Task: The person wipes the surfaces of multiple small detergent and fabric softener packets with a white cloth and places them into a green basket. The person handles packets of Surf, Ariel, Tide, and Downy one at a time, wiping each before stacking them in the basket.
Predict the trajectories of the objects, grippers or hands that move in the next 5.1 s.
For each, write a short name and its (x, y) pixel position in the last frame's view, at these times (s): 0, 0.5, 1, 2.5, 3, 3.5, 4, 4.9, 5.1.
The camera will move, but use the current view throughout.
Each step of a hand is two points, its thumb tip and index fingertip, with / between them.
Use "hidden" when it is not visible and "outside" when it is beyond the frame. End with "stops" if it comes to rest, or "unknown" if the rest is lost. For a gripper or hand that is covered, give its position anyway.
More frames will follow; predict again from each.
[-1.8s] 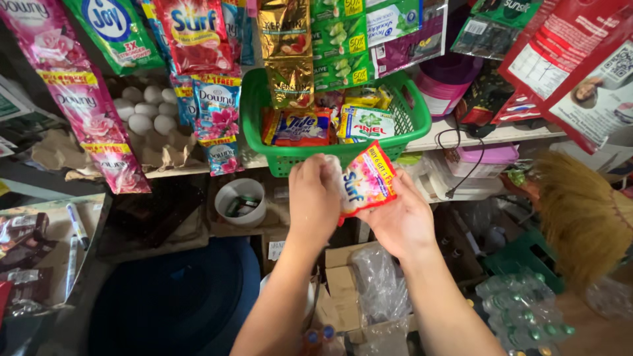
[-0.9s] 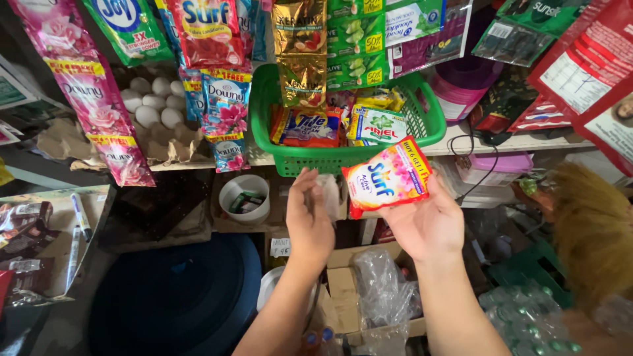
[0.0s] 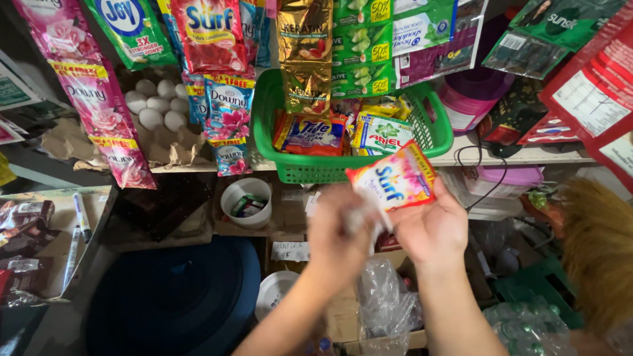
white cloth: (362, 216) (384, 205) (367, 186) (316, 219) (294, 221) (292, 148) (294, 152) (297, 160) (298, 160)
pink and orange Surf packet: (392, 183) (381, 174) (378, 192) (339, 171) (297, 103) (294, 87) hidden hidden hidden
left hand: (372, 216)/(367, 203) (380, 204)/(387, 190) (366, 184)/(377, 165) (304, 210)/(303, 201) (283, 213)/(283, 207) (282, 136)/(284, 129) (285, 140)/(287, 132) (284, 142)/(290, 142) (285, 141)/(291, 143)
right hand: (438, 177)/(406, 156) (411, 178)/(406, 174) (402, 190)/(397, 190) (375, 151)/(343, 142) (298, 94)/(288, 88) (297, 79)/(300, 70) (297, 117)/(290, 101) (382, 154)/(380, 133) (378, 146)/(385, 134)

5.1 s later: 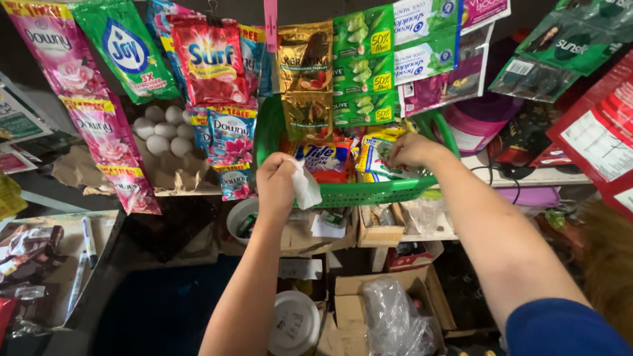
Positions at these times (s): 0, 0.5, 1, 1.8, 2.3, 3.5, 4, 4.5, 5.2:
white cloth: (305, 184) (308, 183) (306, 183) (441, 218) (422, 239) (353, 230) (398, 247) (401, 245) (348, 233)
white and green Ariel packet: (384, 158) (383, 158) (399, 149) (384, 214) (363, 244) (387, 263) (377, 253) (399, 263) (408, 262)
left hand: (291, 165)/(297, 166) (293, 163)/(298, 164) (294, 163)/(299, 164) (426, 244)/(435, 218) (395, 249)/(409, 233) (345, 252)/(354, 229) (390, 275)/(394, 243) (385, 258)/(397, 237) (342, 246)/(354, 225)
right hand: (386, 168)/(393, 155) (395, 152)/(406, 144) (409, 135)/(412, 127) (441, 219)/(419, 201) (426, 233)/(405, 216) (439, 248)/(412, 216) (428, 238)/(413, 229) (441, 237)/(427, 231) (459, 235)/(422, 215)

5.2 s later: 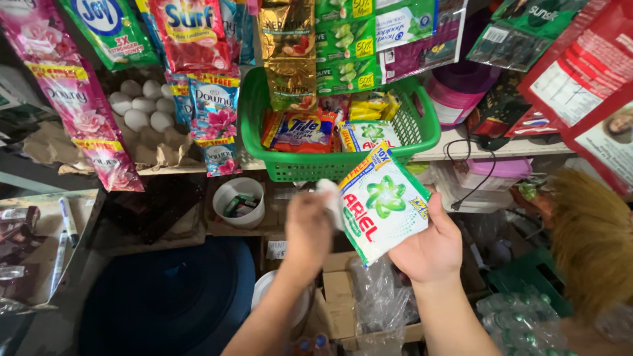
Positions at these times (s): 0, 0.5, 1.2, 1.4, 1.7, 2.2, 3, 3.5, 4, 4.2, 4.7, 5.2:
white cloth: (330, 201) (345, 186) (399, 210) (338, 188) (373, 219) (373, 222) (318, 178) (296, 227) (288, 236) (287, 242) (285, 249) (306, 233)
white and green Ariel packet: (381, 204) (383, 207) (351, 194) (367, 205) (341, 182) (342, 183) (371, 166) (371, 122) (365, 130) stops
orange Tide packet: (302, 132) (302, 132) (302, 132) (302, 132) (302, 132) (302, 132) (302, 132) (302, 132) (302, 132) (302, 132) (299, 138) (340, 111)
left hand: (325, 214)/(336, 193) (340, 189)/(350, 176) (377, 223)/(389, 205) (340, 209)/(344, 203) (353, 231)/(363, 209) (357, 232)/(367, 215) (310, 177)/(314, 167) (290, 229)/(295, 218) (282, 241)/(286, 229) (282, 247)/(286, 236) (278, 253)/(282, 242) (301, 235)/(306, 224)
right hand: (436, 197)/(401, 180) (426, 195)/(407, 186) (396, 192)/(373, 186) (403, 195)/(368, 186) (393, 181)/(358, 175) (394, 176)/(366, 170) (414, 162)/(392, 147) (380, 108)/(373, 108) (381, 127)/(390, 94) (336, 123)/(340, 112) (324, 123)/(325, 120) (375, 98)/(359, 93)

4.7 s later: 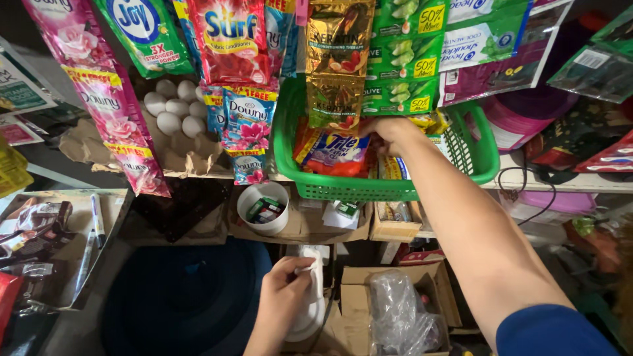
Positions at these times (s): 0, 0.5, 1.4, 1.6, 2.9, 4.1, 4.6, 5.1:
white cloth: (315, 272) (340, 259) (423, 194) (489, 239) (452, 291) (400, 221) (412, 238) (401, 238)
orange Tide packet: (336, 152) (395, 136) (490, 270) (438, 250) (448, 246) (419, 246) (374, 232) (359, 244)
left hand: (307, 275)/(311, 263) (334, 260)/(340, 248) (413, 206)/(432, 190) (457, 254)/(485, 229) (415, 304)/(427, 295) (384, 237)/(404, 223) (396, 268)/(401, 260) (381, 249)/(398, 230)
right hand: (360, 134)/(361, 131) (426, 117)/(406, 108) (507, 278)/(469, 218) (488, 277)/(460, 221) (493, 258)/(452, 216) (445, 252)/(418, 216) (420, 236)/(390, 218) (409, 239)/(382, 218)

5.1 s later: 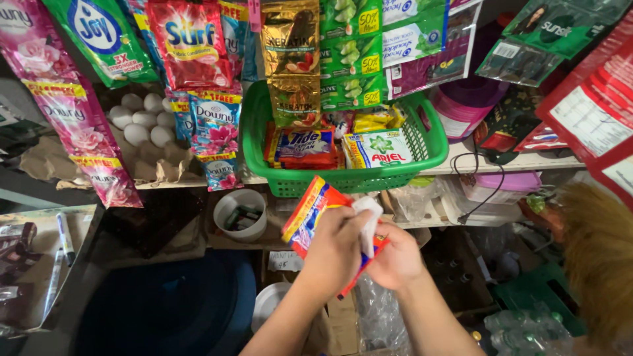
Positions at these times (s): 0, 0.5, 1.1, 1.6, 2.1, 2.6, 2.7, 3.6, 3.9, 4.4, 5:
white cloth: (368, 222) (275, 247) (275, 272) (287, 274) (292, 272) (305, 271) (306, 269) (372, 195) (388, 213) (337, 216) (401, 235)
orange Tide packet: (321, 222) (335, 152) (306, 146) stops
yellow Surf bar: (374, 121) (374, 121) (374, 121) (374, 121) (374, 121) (385, 137) (386, 139) (416, 183) (413, 245) (375, 245) (346, 224)
left hand: (351, 234)/(365, 214) (269, 240)/(276, 232) (267, 262)/(277, 252) (279, 260)/(288, 253) (285, 259)/(293, 254) (300, 272)/(305, 263) (301, 269)/(306, 261) (361, 199)/(371, 182) (380, 237)/(385, 217) (339, 233)/(341, 218) (374, 250)/(381, 229)
right hand: (376, 223)/(351, 206) (373, 135)/(351, 116) (328, 142)/(334, 130) (326, 140)/(329, 129) (388, 115)/(386, 112) (376, 118)/(367, 98) (377, 117)/(369, 99) (401, 199)/(424, 170) (396, 249)/(414, 223) (367, 261)/(384, 230) (365, 248)/(372, 215)

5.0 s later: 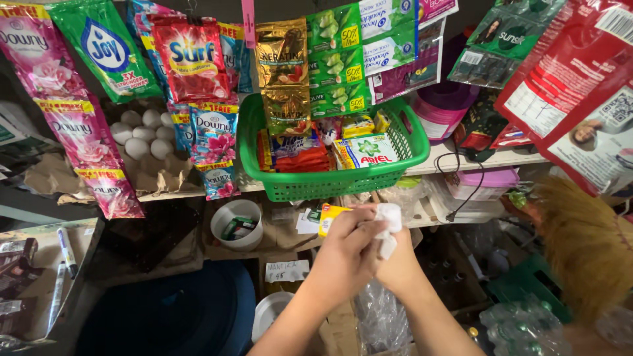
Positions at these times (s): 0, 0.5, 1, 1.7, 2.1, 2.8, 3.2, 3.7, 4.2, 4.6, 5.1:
white cloth: (388, 225) (375, 214) (345, 201) (365, 230) (342, 239) (307, 248) (303, 252) (293, 261) (295, 265) (298, 262) (327, 256)
yellow Surf bar: (336, 220) (350, 223) (365, 228) (368, 225) (370, 223) (393, 147) (373, 128) hidden hidden hidden hidden
yellow Surf bar: (357, 127) (357, 127) (357, 127) (357, 127) (357, 127) (357, 127) hidden hidden hidden hidden (414, 164)
left hand: (363, 241)/(369, 221) (361, 226)/(365, 209) (346, 222)/(352, 208) (357, 250)/(369, 231) (337, 253)/(345, 238) (307, 259)/(306, 243) (302, 265)/(302, 251) (292, 271)/(291, 258) (295, 276)/(293, 261) (298, 271)/(295, 256) (319, 248)/(324, 232)
right hand: (355, 242)/(361, 210) (349, 250)/(346, 205) (348, 249)/(366, 192) (372, 206)/(349, 211) (380, 208)/(356, 209) (397, 130)/(387, 130) (379, 97)/(376, 100) (354, 104)/(348, 90) (358, 106)/(353, 89) (380, 117)/(379, 111) (410, 184)/(429, 158)

